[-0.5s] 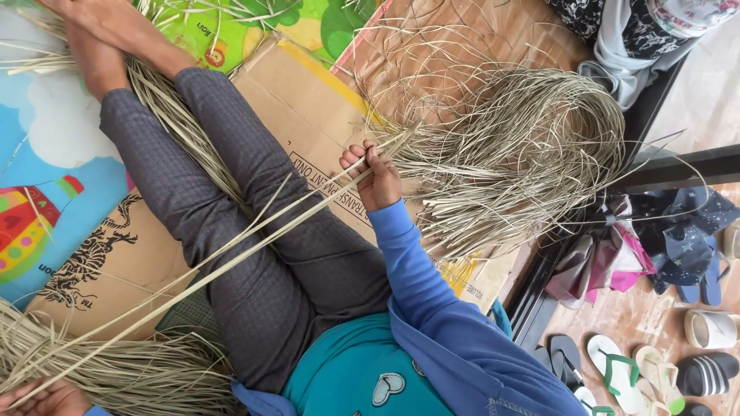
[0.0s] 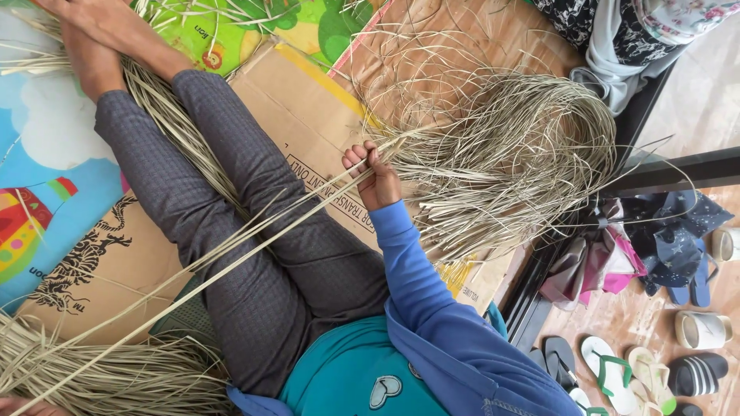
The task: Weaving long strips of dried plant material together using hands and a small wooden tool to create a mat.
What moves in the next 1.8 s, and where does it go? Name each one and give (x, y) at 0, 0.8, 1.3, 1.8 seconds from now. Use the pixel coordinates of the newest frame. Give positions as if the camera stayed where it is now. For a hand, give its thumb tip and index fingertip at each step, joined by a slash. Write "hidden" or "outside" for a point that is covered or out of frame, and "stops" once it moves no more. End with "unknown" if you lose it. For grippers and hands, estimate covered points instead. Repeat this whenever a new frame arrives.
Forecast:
long dried plant strips: (208, 272) (210, 250) (221, 255) (223, 246)
right hand: (377, 149)/(367, 141) (393, 123)/(409, 91) (259, 310)/(240, 301) (230, 272)/(208, 276)

